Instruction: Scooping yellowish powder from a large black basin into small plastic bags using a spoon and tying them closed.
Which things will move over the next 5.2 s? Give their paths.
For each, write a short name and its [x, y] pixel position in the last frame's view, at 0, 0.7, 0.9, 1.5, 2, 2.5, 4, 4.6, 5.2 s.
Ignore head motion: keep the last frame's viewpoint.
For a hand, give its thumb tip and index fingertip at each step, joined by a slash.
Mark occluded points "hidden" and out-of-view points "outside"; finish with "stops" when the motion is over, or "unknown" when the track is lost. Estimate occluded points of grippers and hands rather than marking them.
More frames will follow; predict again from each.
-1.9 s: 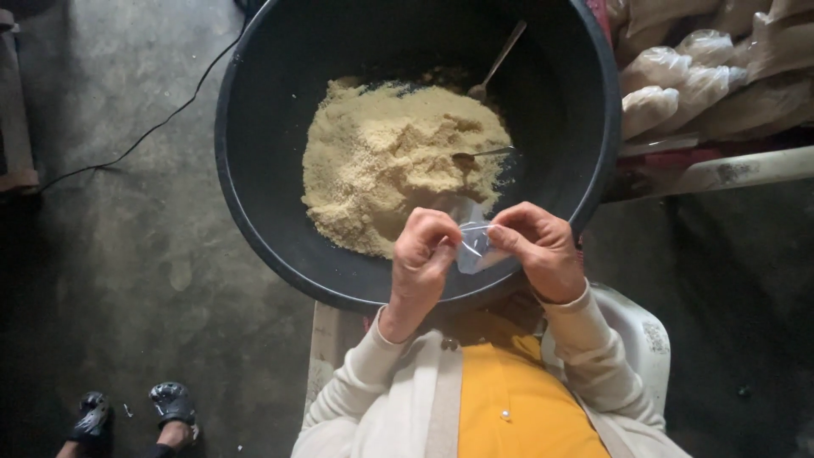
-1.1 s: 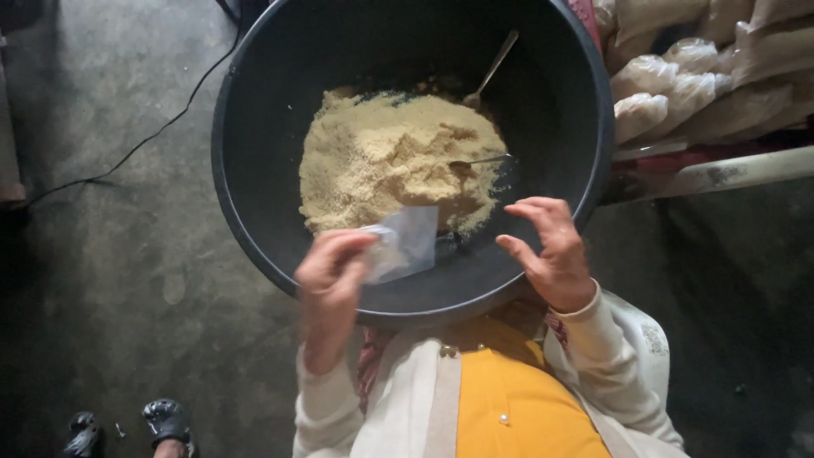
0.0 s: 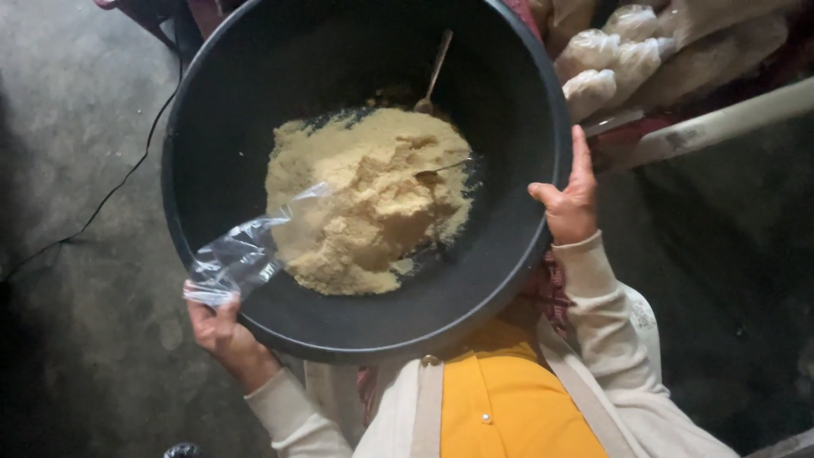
small clear plastic bag: [252, 249] [248, 254] [262, 266] [240, 280] [223, 308] [243, 296] [297, 198] [304, 211] [342, 204]
metal spoon: [444, 168] [439, 173] [439, 165] [349, 211] [369, 207] [364, 192] [390, 166] [408, 173] [436, 173]
left hand: [237, 292]/[193, 276] [226, 290]/[209, 254] [244, 282]/[232, 258] [197, 311]/[178, 294] [206, 320]/[189, 293] [211, 321]/[196, 290] [309, 215]/[306, 185] [355, 205]/[367, 177] [333, 219]/[322, 165]
right hand: [531, 187]/[575, 124] [449, 178]/[448, 167] [447, 161]/[445, 167] [347, 217]/[357, 218] [372, 210]/[379, 214] [372, 198]/[383, 201] [402, 141]/[397, 147] [436, 151]/[431, 156] [467, 186]/[463, 183]

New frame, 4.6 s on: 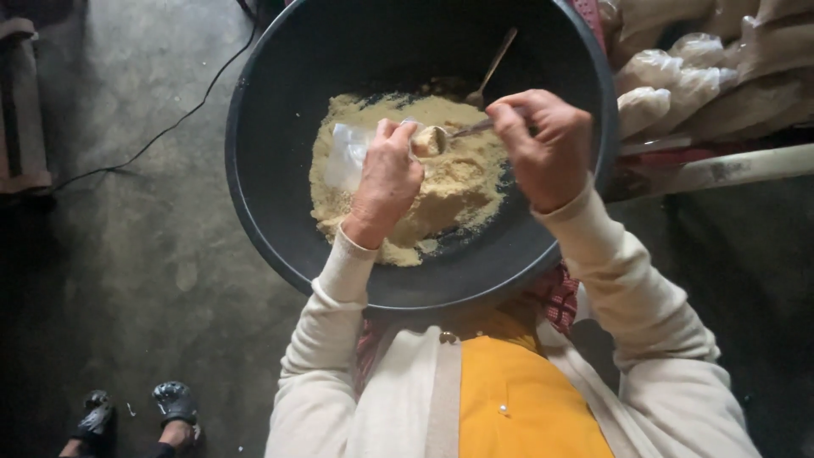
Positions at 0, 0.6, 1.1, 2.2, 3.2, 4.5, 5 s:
small clear plastic bag: [356, 153] [398, 145] [491, 208] [524, 228] [498, 230] stops
metal spoon: [460, 132] [489, 133] [477, 175] stops
left hand: [404, 157]/[420, 134] [387, 156]/[387, 105] [469, 218]/[492, 172] [502, 231]/[509, 228] [494, 229]/[502, 216] [488, 230]/[487, 218] [485, 211]/[482, 199]
right hand: [497, 105]/[490, 112] [520, 139]/[517, 136] [515, 160]/[510, 160] [542, 231]/[541, 225] [506, 234]/[507, 232] [506, 223]/[512, 195] [505, 221]/[519, 183]

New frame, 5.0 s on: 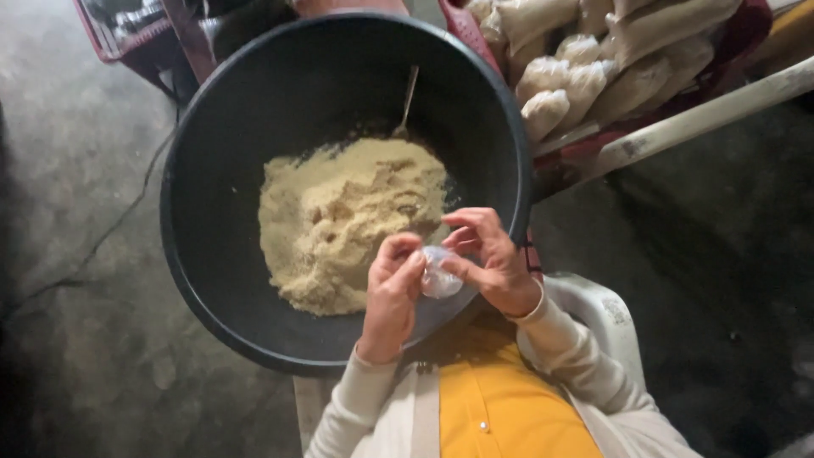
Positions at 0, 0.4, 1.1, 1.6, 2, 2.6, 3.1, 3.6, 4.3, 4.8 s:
small clear plastic bag: [439, 271] [450, 254] [430, 252] [430, 272] [434, 258] [353, 264] [340, 264] [396, 254] [394, 250] [393, 259]
metal spoon: [417, 209] [417, 209] [417, 209] [417, 209] [417, 209] [407, 211] [385, 185] [440, 173] [405, 257] [402, 217]
left hand: [422, 253]/[418, 241] [460, 264]/[424, 227] [414, 250]/[405, 239] [416, 256]/[406, 239] [426, 267]/[432, 257] [342, 271]/[341, 249] [329, 276]/[327, 257] [389, 259]/[386, 242] [387, 262]/[379, 231] [387, 275]/[380, 242]
right hand: [442, 258]/[446, 219] [453, 240]/[459, 208] [445, 246]/[447, 214] [440, 264]/[434, 223] [444, 247]/[443, 208] [404, 216]/[406, 208] [382, 166]/[379, 169] [456, 148]/[453, 150] [407, 258]/[403, 258] [397, 209]/[400, 208]

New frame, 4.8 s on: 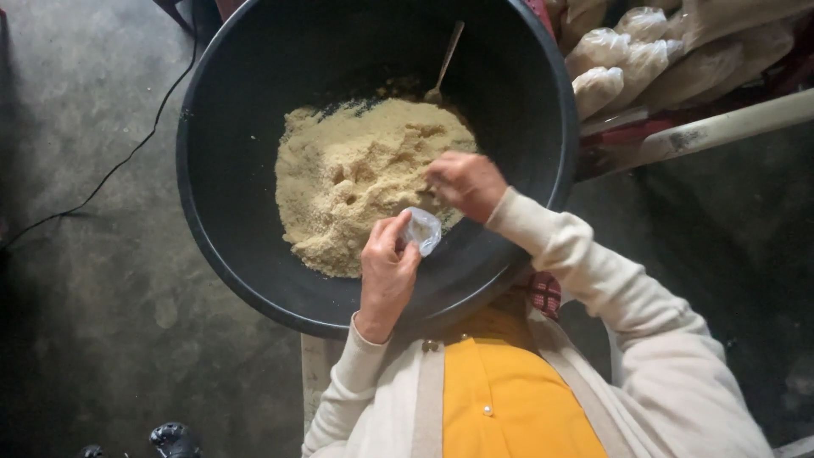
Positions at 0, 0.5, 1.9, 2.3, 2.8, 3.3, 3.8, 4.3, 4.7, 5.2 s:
metal spoon: [430, 187] [407, 172] [381, 165] [360, 168] [385, 180] [409, 131] [377, 157] [358, 156] [340, 173] [369, 149]
right hand: [430, 177]/[434, 177] [420, 176]/[421, 173] [391, 172]/[399, 174] [368, 168]/[378, 173] [394, 176]/[405, 179] [411, 133]/[421, 136] [384, 156]/[391, 159] [365, 159]/[376, 162] [351, 172]/[362, 172] [377, 145]/[389, 148]

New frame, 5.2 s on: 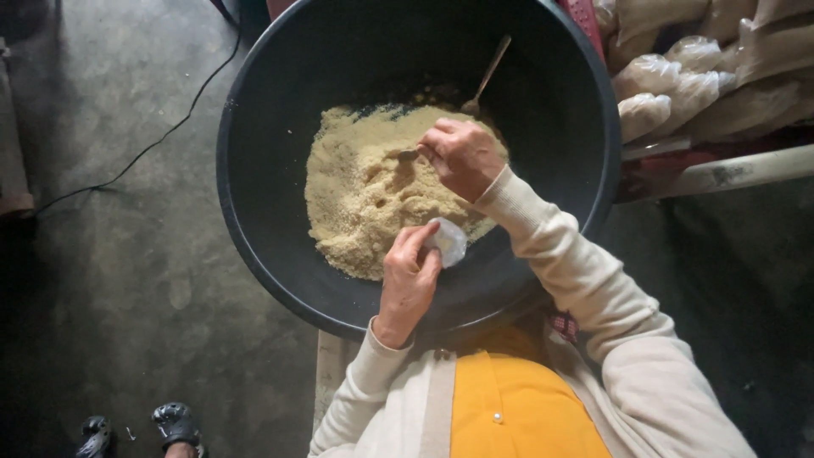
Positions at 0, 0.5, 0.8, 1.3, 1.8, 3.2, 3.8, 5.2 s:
small clear plastic bag: [446, 242] [443, 237] [440, 236] [434, 231] [436, 233] [430, 232] [418, 233] [410, 256]
metal spoon: [412, 154] [405, 165] [397, 168] [394, 161] [436, 148] [443, 249] [501, 199] [443, 205]
left hand: [435, 249]/[439, 221] [432, 246]/[436, 217] [428, 246]/[432, 216] [420, 240]/[423, 212] [425, 239]/[424, 211] [420, 249]/[415, 213] [407, 255]/[409, 219] [396, 267]/[393, 236]
right hand: [420, 151]/[432, 155] [409, 169]/[417, 167] [404, 176]/[410, 174] [408, 156]/[414, 163] [451, 122]/[449, 126] [450, 244]/[445, 246] [542, 208]/[540, 204] [451, 186]/[450, 190]

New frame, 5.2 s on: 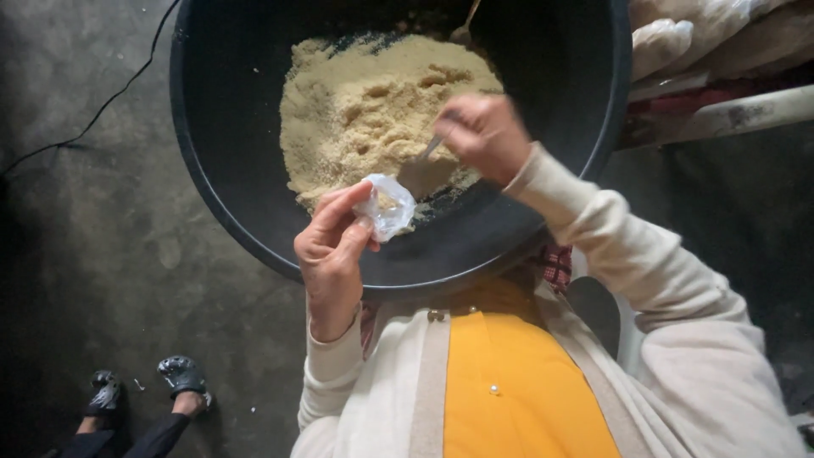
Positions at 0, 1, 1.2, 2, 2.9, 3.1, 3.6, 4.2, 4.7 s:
small clear plastic bag: [388, 207] [459, 205] [456, 204] [439, 198] [440, 197] [439, 195] [434, 192] stops
metal spoon: [427, 150] [437, 126] [429, 97] [426, 85] [452, 47] [446, 71] [449, 81] [481, 97] [471, 157]
left hand: [373, 220]/[368, 186] [442, 210]/[449, 179] [438, 208]/[448, 182] [425, 202]/[431, 176] [427, 200]/[430, 173] [426, 199]/[430, 173] [423, 199]/[423, 169] [421, 198]/[419, 168] [419, 203]/[414, 167]
right hand: [436, 128]/[436, 132] [440, 111]/[448, 112] [435, 89]/[442, 92] [436, 59]/[439, 67] [461, 33]/[465, 39] [459, 65]/[452, 67] [464, 53]/[469, 64] [501, 66]/[502, 72] [482, 131]/[480, 134]

